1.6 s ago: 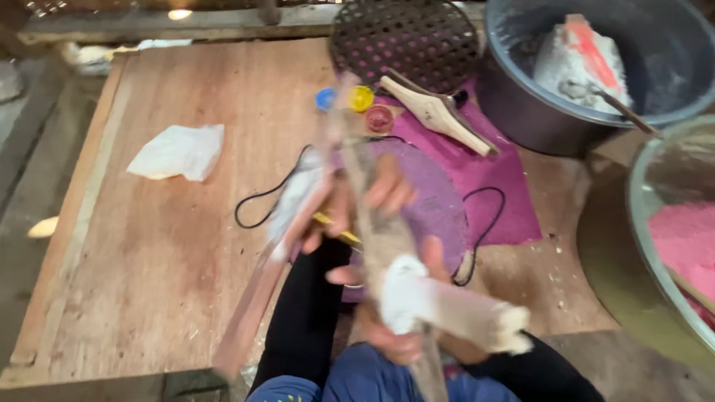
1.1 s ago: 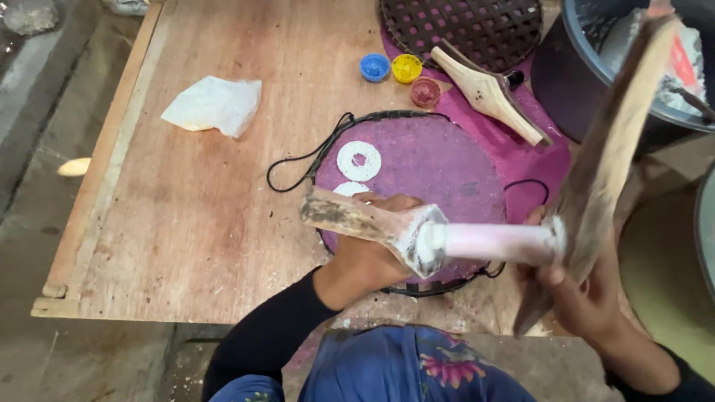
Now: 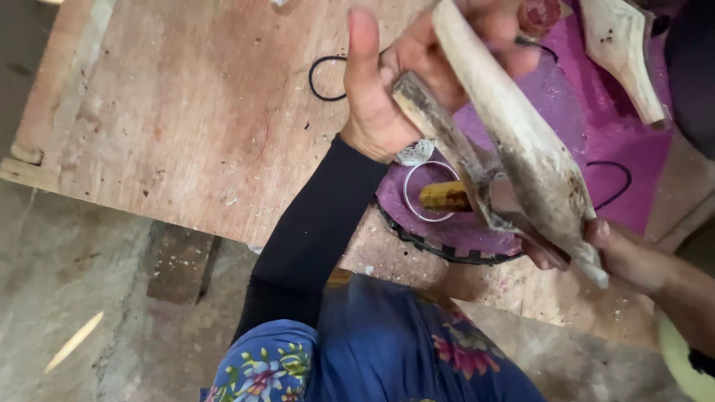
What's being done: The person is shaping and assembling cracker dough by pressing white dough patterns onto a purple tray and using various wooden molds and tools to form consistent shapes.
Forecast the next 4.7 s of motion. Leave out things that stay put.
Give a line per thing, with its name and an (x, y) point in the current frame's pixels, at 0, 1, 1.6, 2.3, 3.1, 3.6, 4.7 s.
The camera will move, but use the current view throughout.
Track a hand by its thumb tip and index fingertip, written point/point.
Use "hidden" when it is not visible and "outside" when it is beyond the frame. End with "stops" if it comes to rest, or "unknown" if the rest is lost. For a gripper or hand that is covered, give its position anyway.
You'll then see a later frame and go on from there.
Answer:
wooden press plunger with white piston: (534, 162) (489, 185) (458, 163) (519, 149) (436, 120) (430, 120) (405, 112)
wooden press with brass barrel: (480, 190) (458, 209) (410, 166) (462, 157) (400, 156) (399, 158) (383, 154)
thin white ring mold: (433, 191) (433, 191) (433, 191) (433, 191) (454, 189) (462, 186) (585, 204)
left hand: (343, 25)/(478, 14) (371, 73)/(389, 113) (337, 51)/(352, 94) (506, 198)/(510, 151) (455, 165)/(429, 117) (453, 165)/(430, 121) (439, 155)/(412, 109)
right hand: (605, 224)/(529, 243) (541, 218)/(546, 257) (501, 202)/(523, 231) (567, 214)/(537, 221) (454, 212)/(458, 204) (466, 210)/(465, 197) (494, 229)/(535, 161)

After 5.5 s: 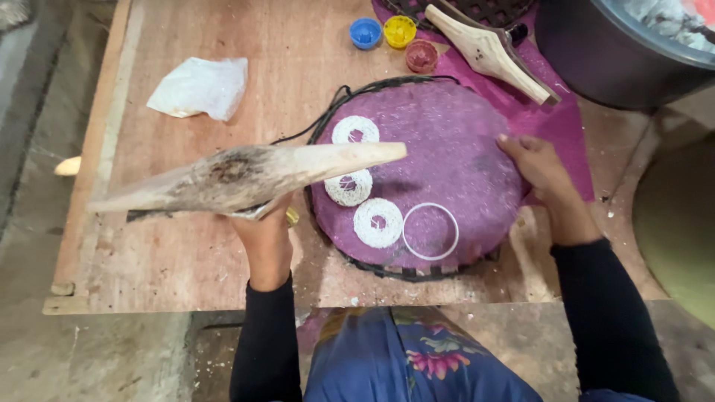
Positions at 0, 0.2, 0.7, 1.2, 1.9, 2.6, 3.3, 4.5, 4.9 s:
wooden press plunger with white piston: (246, 176) (229, 171) (257, 152) (368, 183) (509, 208) (458, 43) (413, 71) (371, 67) (299, 40)
wooden press with brass barrel: (248, 212) (240, 206) (257, 186) (337, 213) (440, 228) (423, 195) (449, 171) (415, 124) (356, 77)
round purple tray: (416, 176) (437, 191) (466, 190) (423, 174) stops
dough-covered spatula with dark handle: hidden hidden outside outside outside outside outside hidden (538, 147)
left hand: (292, 187)/(258, 165) (282, 183)/(250, 165) (301, 170)/(260, 142) (396, 198)/(381, 175) (403, 248)/(418, 212) (472, 123)/(427, 56) (430, 136)/(431, 110) (422, 97)/(395, 75) (394, 102)/(375, 66)
right hand: (506, 143)/(505, 143) (544, 175)/(538, 169) (541, 260)/(533, 239) (556, 213)/(567, 189) (491, 173)/(511, 116) outside outside (495, 175)/(483, 141) (538, 188)/(559, 176)

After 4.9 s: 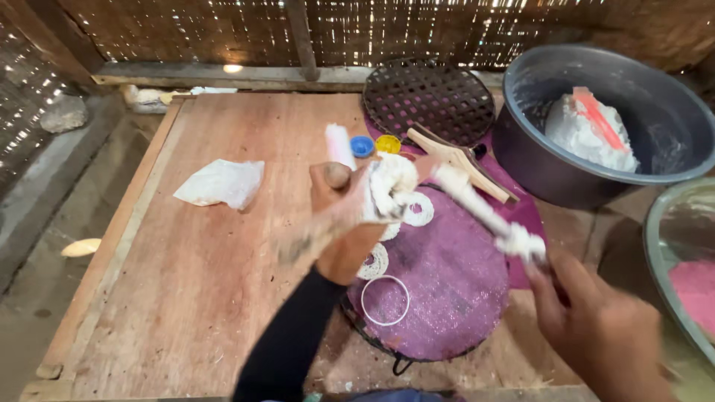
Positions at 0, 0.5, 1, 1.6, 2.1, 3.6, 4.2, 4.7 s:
wooden press plunger with white piston: (338, 170) (326, 161) (375, 245) (544, 262) (502, 291) (419, 298) (423, 292) (399, 300)
wooden press with brass barrel: (378, 192) (372, 180) (281, 227) (372, 253) (432, 327) (398, 324) (406, 314) (380, 323)
dough-covered spatula with dark handle: (514, 238) (460, 267) (619, 156) (619, 156) hidden hidden hidden hidden
left hand: (406, 208)/(391, 185) (410, 212)/(393, 191) (413, 208)/(397, 186) (394, 246)/(384, 228) (447, 358)/(436, 323) (297, 241)/(326, 264) (305, 244)/(330, 269) (285, 254)/(313, 276)
right hand: (523, 272)/(537, 261) (490, 284)/(496, 266) (532, 172)/(524, 169) (565, 268)/(516, 246) (492, 353)/(507, 262) (495, 313)/(497, 342) (489, 304)/(525, 324) (462, 314)/(506, 344)

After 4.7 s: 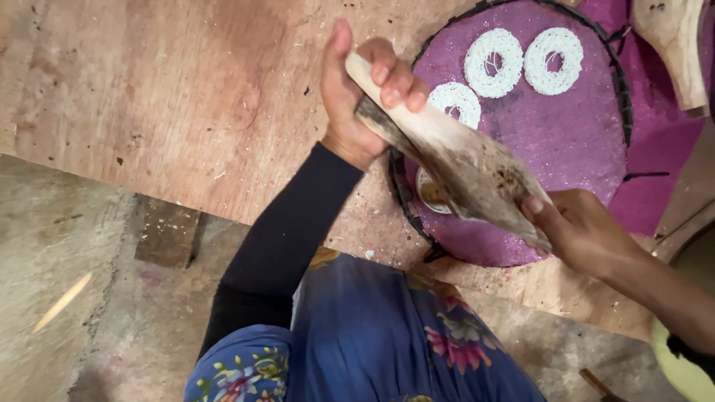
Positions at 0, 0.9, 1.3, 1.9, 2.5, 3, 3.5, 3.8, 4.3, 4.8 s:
wooden press plunger with white piston: (469, 162) (479, 75) (462, 74) (618, 143) outside (576, 138) (476, 140) (465, 138) (482, 136) (453, 122)
wooden press with brass barrel: (430, 179) (428, 114) (411, 111) (552, 162) (687, 196) (518, 152) (445, 172) (434, 166) (450, 163) (418, 141)
round purple tray: (511, 134) (511, 134) (511, 134) (511, 134) (515, 138) (506, 112) stops
thin white ring mold: (442, 185) (458, 177) (521, 199) (431, 173) stops
left hand: (335, 26)/(371, 84) (492, 141)/(476, 82) (477, 134)/(459, 82) (535, 187)/(541, 137) (398, 140)/(386, 125) outside outside/(377, 62) (318, 6)/(364, 69) (348, 30)/(377, 79) (304, 23)/(377, 49)
right hand: (529, 203)/(546, 243) (441, 211)/(482, 152) (492, 229)/(533, 168) (559, 268)/(535, 232) (653, 274)/(614, 235) (591, 255)/(555, 233) (534, 183)/(513, 213) (522, 183)/(526, 217) (531, 180)/(564, 208) (504, 183)/(512, 171)

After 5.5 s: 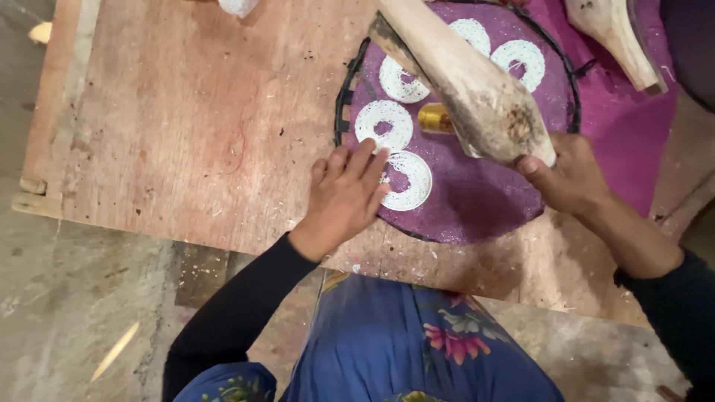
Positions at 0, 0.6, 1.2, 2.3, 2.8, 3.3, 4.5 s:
wooden press plunger with white piston: (486, 100) (553, 228) outside outside outside outside outside
wooden press with brass barrel: (452, 123) (429, 185) (429, 185) (659, 135) (662, 62) (576, 36) outside
thin white ring mold: (402, 181) hidden hidden hidden hidden (360, 201) (360, 201)
left hand: (386, 184)/(382, 150) (482, 189)/(494, 148) (466, 234)/(473, 184) (678, 70)/outside outside (575, 9)/outside outside
right hand: (520, 162)/(513, 157) outside outside outside outside (637, 155)/(642, 105) outside

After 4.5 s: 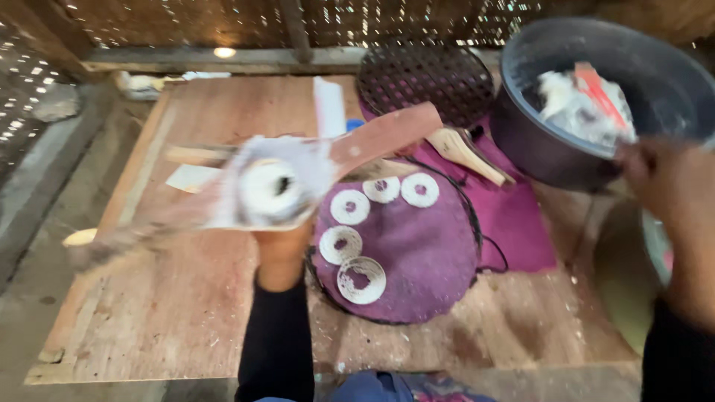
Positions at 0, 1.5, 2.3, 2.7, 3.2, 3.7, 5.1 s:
wooden press plunger with white piston: (330, 156) (460, 310) (412, 263) (404, 270) (420, 263) (430, 235) (375, 219)
wooden press with brass barrel: (268, 188) (427, 332) (393, 288) (387, 295) (401, 290) (400, 258) (362, 256)
thin white ring mold: (361, 280) (361, 280) (361, 280) (361, 280) (361, 280) (361, 280) (380, 295)
left hand: (325, 183)/(293, 147) (449, 339)/(452, 307) (297, 207)/(330, 225) (295, 215)/(323, 236) (297, 219)/(339, 218) (428, 282)/(411, 258) (393, 256)/(369, 227)
right hand: (609, 163)/(619, 163) (470, 368)/(479, 281) (481, 291)/(477, 316) (475, 305)/(484, 329) (493, 304)/(517, 323) (490, 269)/(466, 294) (395, 328)/(396, 263)

